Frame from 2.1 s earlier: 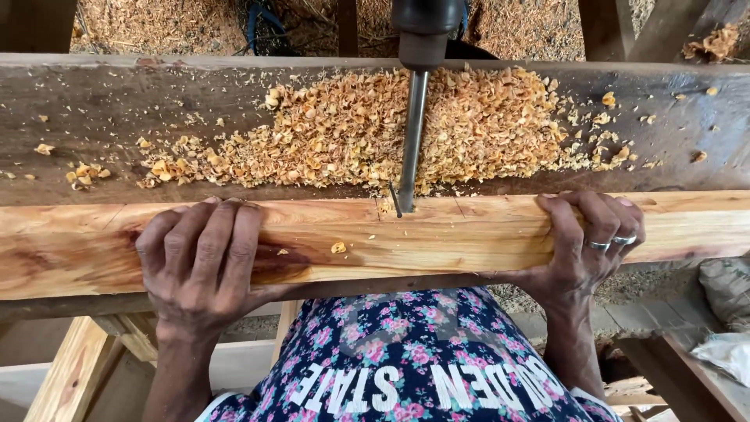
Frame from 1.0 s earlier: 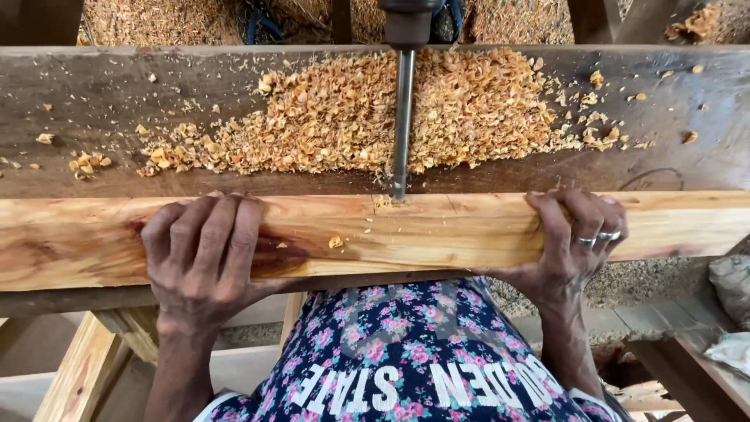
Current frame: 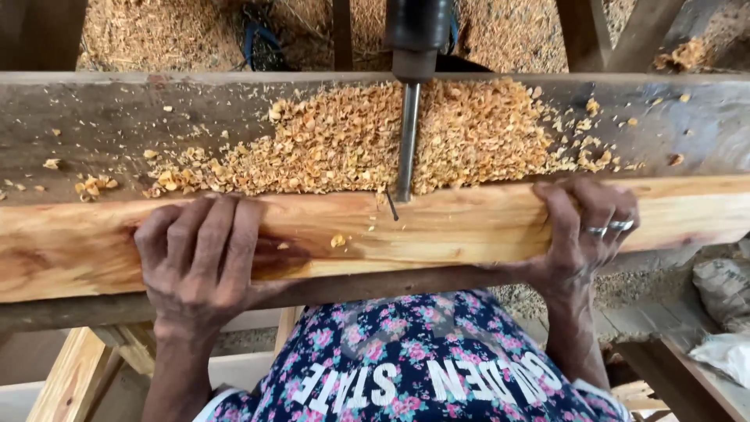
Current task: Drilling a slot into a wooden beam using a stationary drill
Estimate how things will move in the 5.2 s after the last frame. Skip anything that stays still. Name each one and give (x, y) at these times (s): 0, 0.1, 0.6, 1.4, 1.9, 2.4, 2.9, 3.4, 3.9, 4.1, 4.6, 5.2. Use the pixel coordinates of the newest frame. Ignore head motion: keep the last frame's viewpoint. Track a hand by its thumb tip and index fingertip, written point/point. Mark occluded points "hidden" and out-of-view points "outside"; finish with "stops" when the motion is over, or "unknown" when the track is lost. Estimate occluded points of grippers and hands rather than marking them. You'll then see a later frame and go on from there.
long wooden beam: (375, 232) (374, 234) (365, 272) (363, 266) (361, 252) (364, 250) (366, 246) (366, 239) (365, 233) (365, 229) (371, 233) (372, 255)
left hand: (312, 260)/(252, 203) (312, 263)/(248, 199) (336, 324)/(256, 251) (300, 291)/(236, 243) (299, 282)/(233, 235) (297, 278)/(235, 232) (299, 273)/(233, 227) (291, 267)/(230, 219) (262, 255)/(226, 211) (247, 245)/(225, 206) (299, 266)/(224, 202) (303, 281)/(242, 235)
right hand: (476, 259)/(545, 190) (482, 255)/(544, 182) (453, 300)/(508, 237) (460, 288)/(517, 222) (459, 273)/(520, 208) (461, 274)/(522, 208) (460, 266)/(523, 204) (465, 258)/(525, 196) (480, 248)/(528, 185) (476, 256)/(530, 184) (472, 248)/(537, 185) (461, 278)/(525, 221)

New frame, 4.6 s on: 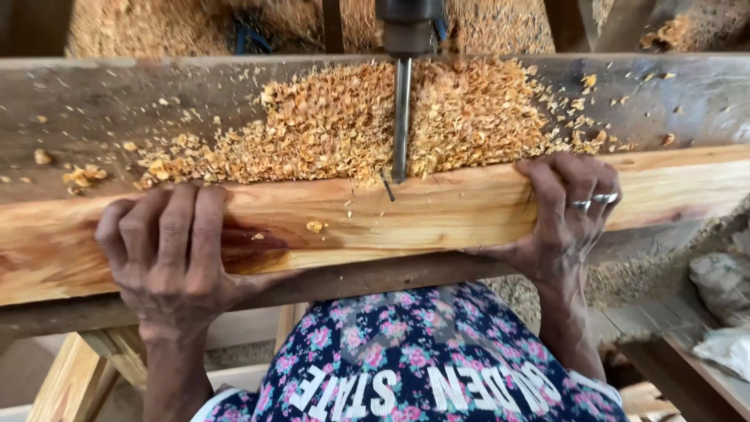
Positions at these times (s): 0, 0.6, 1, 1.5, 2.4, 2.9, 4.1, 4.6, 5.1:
long wooden beam: (364, 218) (366, 241) (365, 234) (365, 228) (363, 234) (363, 226) (360, 219) (367, 280) (366, 279)
left hand: (292, 253)/(213, 191) (297, 269)/(233, 225) (298, 261)/(229, 220) (293, 257)/(227, 214) (291, 258)/(223, 211) (296, 254)/(225, 207) (288, 248)/(214, 188) (356, 347)/(283, 259) (341, 315)/(264, 254)
right hand: (467, 230)/(529, 164) (458, 262)/(518, 202) (462, 256)/(520, 189) (465, 247)/(521, 178) (462, 259)/(522, 187) (460, 255)/(523, 179) (467, 243)/(526, 167) (454, 304)/(504, 239) (479, 296)/(541, 229)

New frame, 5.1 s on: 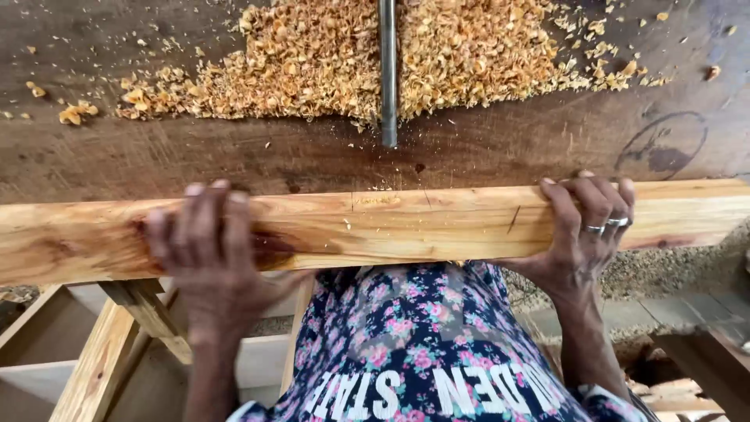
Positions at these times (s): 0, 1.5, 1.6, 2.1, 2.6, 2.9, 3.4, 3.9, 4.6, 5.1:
long wooden beam: (363, 229) (345, 181) (345, 179) (342, 175) (341, 168) (338, 160) (339, 155) (347, 180) (353, 184) (350, 177)
left hand: (339, 268)/(258, 199) (267, 210)/(199, 156) (263, 213)/(197, 155) (251, 199)/(197, 153) (231, 193)/(189, 142) (207, 173)/(186, 133) (207, 159)/(184, 125) (266, 219)/(189, 145) (274, 208)/(205, 163) (274, 208)/(200, 156)
right hand: (485, 251)/(555, 178) (471, 205)/(542, 132) (475, 196)/(543, 127) (475, 191)/(544, 122) (487, 173)/(546, 112) (482, 177)/(549, 105) (494, 169)/(554, 95) (468, 206)/(550, 130) (482, 203)/(548, 134) (483, 191)/(548, 124)

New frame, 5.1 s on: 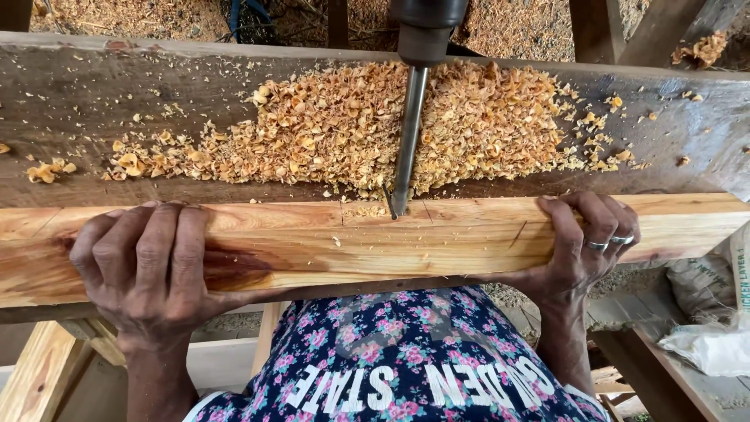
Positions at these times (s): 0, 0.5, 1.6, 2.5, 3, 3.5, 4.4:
long wooden beam: (357, 241) (354, 235) (344, 262) (356, 245) (352, 226) (353, 228) (352, 285)
left hand: (277, 270)/(198, 213) (272, 273)/(191, 204) (379, 207)/(309, 183) (280, 274)/(209, 206) (274, 260)/(200, 197) (277, 260)/(198, 188) (318, 349)/(244, 249)
right hand: (482, 259)/(546, 201) (472, 265)/(550, 192) (453, 303)/(526, 248) (473, 276)/(542, 210) (483, 259)/(554, 181) (484, 262)/(560, 185) (452, 312)/(519, 257)

